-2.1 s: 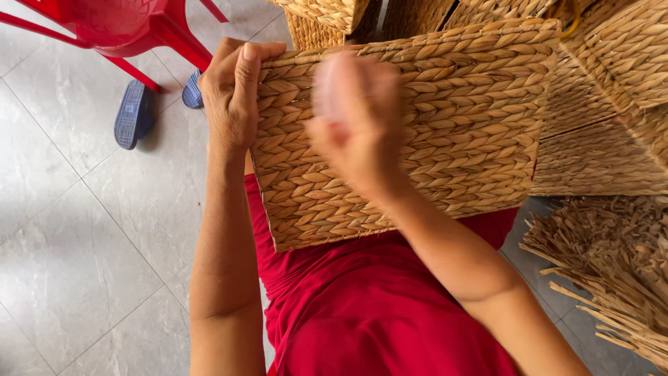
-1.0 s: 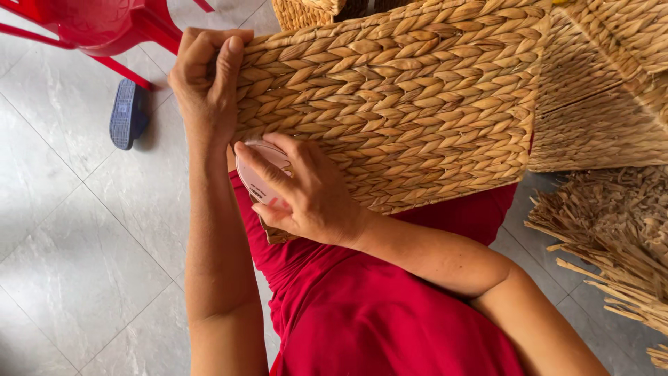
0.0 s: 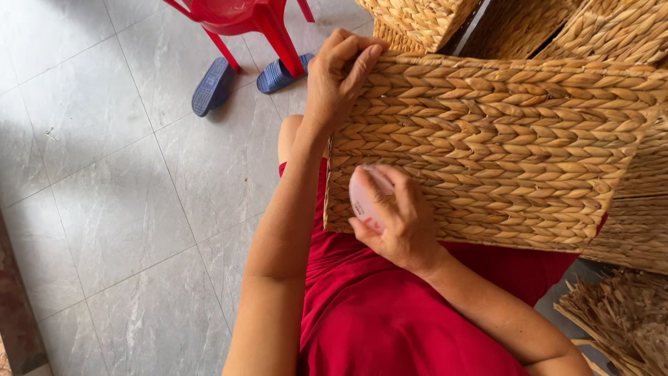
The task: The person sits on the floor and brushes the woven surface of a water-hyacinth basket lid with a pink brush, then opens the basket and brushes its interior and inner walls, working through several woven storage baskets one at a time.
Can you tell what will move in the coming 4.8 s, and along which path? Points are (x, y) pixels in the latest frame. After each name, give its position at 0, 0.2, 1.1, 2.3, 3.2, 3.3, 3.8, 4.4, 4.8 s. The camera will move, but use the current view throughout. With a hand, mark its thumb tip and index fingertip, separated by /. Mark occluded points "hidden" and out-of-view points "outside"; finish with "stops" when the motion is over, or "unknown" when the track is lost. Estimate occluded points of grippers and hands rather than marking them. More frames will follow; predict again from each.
woven water-hyacinth basket: (488, 151) (479, 153) (467, 149) (468, 147) (467, 152) (460, 149) (470, 154) (469, 150) (468, 146)
pink scrub brush: (368, 198) (435, 192) (599, 203) (427, 197) (474, 166) (587, 159) (362, 143) (536, 94) (404, 89)
left hand: (378, 48)/(381, 42) (371, 54)/(374, 51) (365, 50)/(370, 46) (365, 48)/(370, 45) (354, 60)/(355, 62) (353, 61)/(357, 60) (353, 56)/(360, 57) (336, 47)/(370, 25) (325, 35)/(367, 28)
right hand: (359, 216)/(370, 167) (421, 213)/(446, 170) (581, 202)/(653, 186) (411, 217)/(436, 178) (457, 186)/(495, 150) (572, 162)/(636, 129) (349, 166)/(373, 118) (520, 110)/(574, 65) (393, 110)/(422, 64)

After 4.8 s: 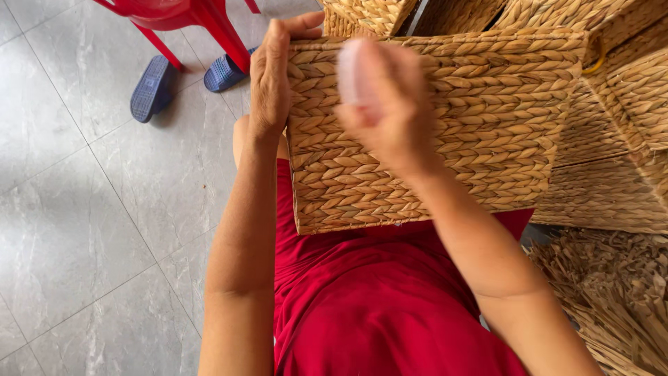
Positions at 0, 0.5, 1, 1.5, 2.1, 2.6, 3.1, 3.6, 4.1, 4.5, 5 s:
woven water-hyacinth basket: (426, 131) (428, 130) (424, 133) (422, 134) (401, 145) (417, 135) (420, 135) (421, 131) (433, 129) (429, 130) (437, 130)
pink scrub brush: (358, 78) (451, 111) (431, 149) (373, 184) (542, 187) (365, 153) (416, 106) (577, 87) (297, 94) (568, 102) (292, 173)
left hand: (270, 24)/(314, 15) (289, 31)/(319, 38) (292, 37)/(308, 30) (287, 35)/(305, 32) (277, 39)/(287, 44) (277, 40)/(289, 44) (285, 43)/(297, 46) (287, 46)/(302, 46) (260, 36)/(300, 35) (287, 36)/(313, 27) (288, 42)/(307, 29)
right hand: (350, 101)/(373, 51) (434, 122)/(473, 85) (423, 164)/(442, 127) (373, 201)/(385, 163) (517, 189)/(568, 161) (359, 171)/(371, 133) (398, 120)/(432, 78) (579, 75)/(618, 43) (273, 129)/(297, 60) (566, 113)/(622, 72) (284, 197)/(289, 144)

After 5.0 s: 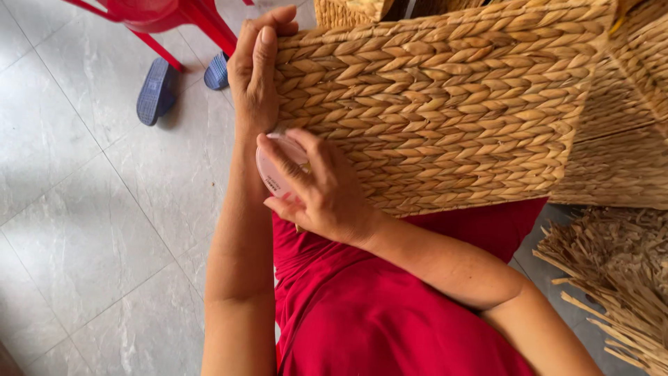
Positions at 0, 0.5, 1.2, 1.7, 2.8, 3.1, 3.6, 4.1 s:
woven water-hyacinth basket: (433, 113) (426, 115) (421, 128) (420, 124) (417, 122) (416, 121) (410, 125) (414, 119)
pink scrub brush: (282, 169) (543, 116) (472, 155) (323, 203) (447, 111) (558, 88) (370, 77) (418, 55)
left hand: (266, 32)/(287, 17) (276, 34)/(295, 37) (269, 50)/(274, 71) (262, 35)/(269, 51) (254, 40)/(275, 36) (265, 38)/(286, 33) (257, 42)/(276, 38) (254, 37)/(281, 34)
right hand: (277, 194)/(274, 140) (521, 129)/(580, 82) (455, 171)/(494, 125) (331, 223)/(318, 187) (431, 125)/(444, 106) (542, 88)/(610, 45) (365, 96)/(383, 47) (400, 69)/(439, 26)

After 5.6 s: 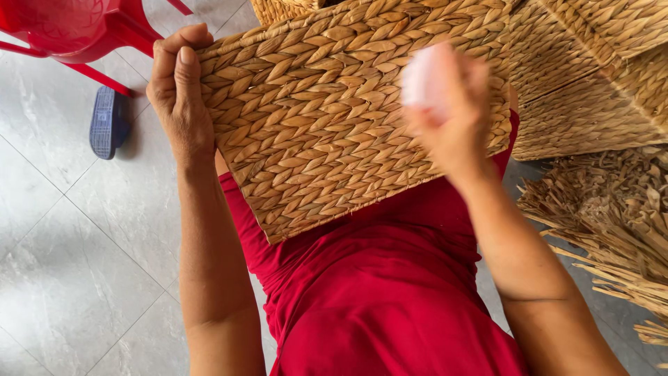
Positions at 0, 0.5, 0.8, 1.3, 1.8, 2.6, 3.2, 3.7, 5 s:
woven water-hyacinth basket: (363, 107) (370, 108) (368, 108) (369, 112) (360, 112) (359, 110) (366, 101) (376, 96) (376, 97)
pink scrub brush: (425, 84) (287, 156) (317, 152) (392, 150) (516, 128) (462, 55) (499, 6) (236, 86) (302, 173)
left hand: (187, 50)/(201, 35) (186, 45)/(201, 28) (186, 50)/(203, 34) (189, 48)/(207, 34) (184, 53)/(204, 39) (176, 56)/(208, 57) (157, 58)/(213, 51) (140, 79)/(219, 42) (208, 43)/(226, 33)
right hand: (414, 103)/(444, 54) (290, 176)/(284, 132) (312, 168)/(310, 126) (383, 170)/(401, 122) (495, 140)/(543, 93) (445, 60)/(496, 13) (487, 24)/outside (235, 129)/(230, 54) (295, 196)/(289, 147)

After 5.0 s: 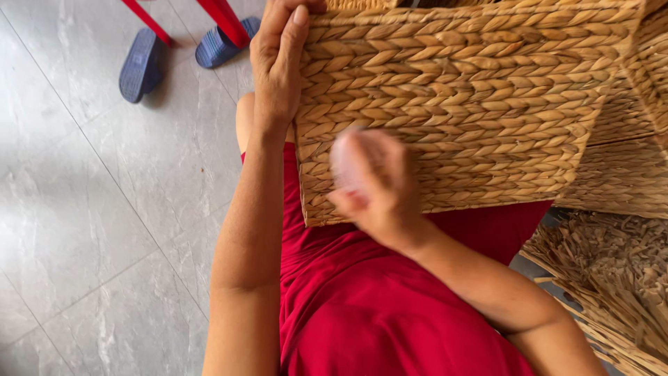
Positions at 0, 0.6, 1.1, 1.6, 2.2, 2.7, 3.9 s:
woven water-hyacinth basket: (449, 110) (451, 105) (448, 104) (446, 116) (447, 162) (467, 137) (419, 118)
pink scrub brush: (353, 167) (544, 150) (600, 121) (597, 146) (584, 208) hidden (511, 157)
left hand: (299, 13)/(316, 7) (309, 10)/outside (269, 24)/outside (251, 42)/(290, 27) (264, 113)/(263, 76) (253, 105)/(248, 33) (268, 117)/(246, 64)
right hand: (336, 188)/(352, 139) (527, 157)/(579, 120) (625, 116)/(641, 89) (631, 145)/(627, 109) (662, 157)/(636, 112) (657, 165)/(642, 118) (529, 180)/(558, 136)

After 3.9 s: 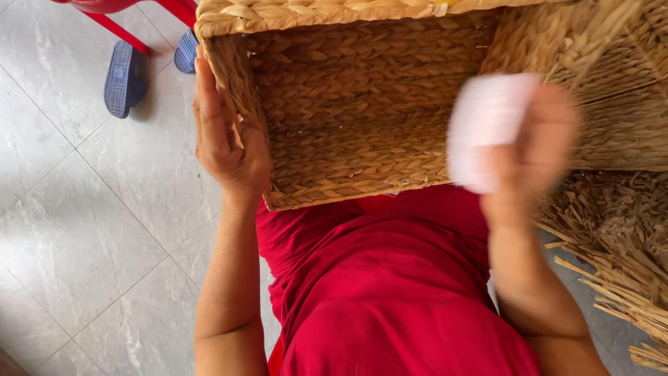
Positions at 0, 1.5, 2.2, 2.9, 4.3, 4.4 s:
woven water-hyacinth basket: (391, 99) (421, 69) (430, 67) (432, 62) (428, 67) (435, 64)
pink scrub brush: (491, 127) (398, 132) (416, 138) (451, 136) (404, 129) (457, 127)
left hand: (239, 118)/(202, 67) (277, 122)/(258, 63) (270, 131)/(249, 69) stops
right hand: (511, 150)/(537, 100) (383, 123)/(400, 141) (394, 122)/(396, 117) (427, 119)/(432, 113) (392, 123)/(402, 130) (428, 124)/(434, 119)

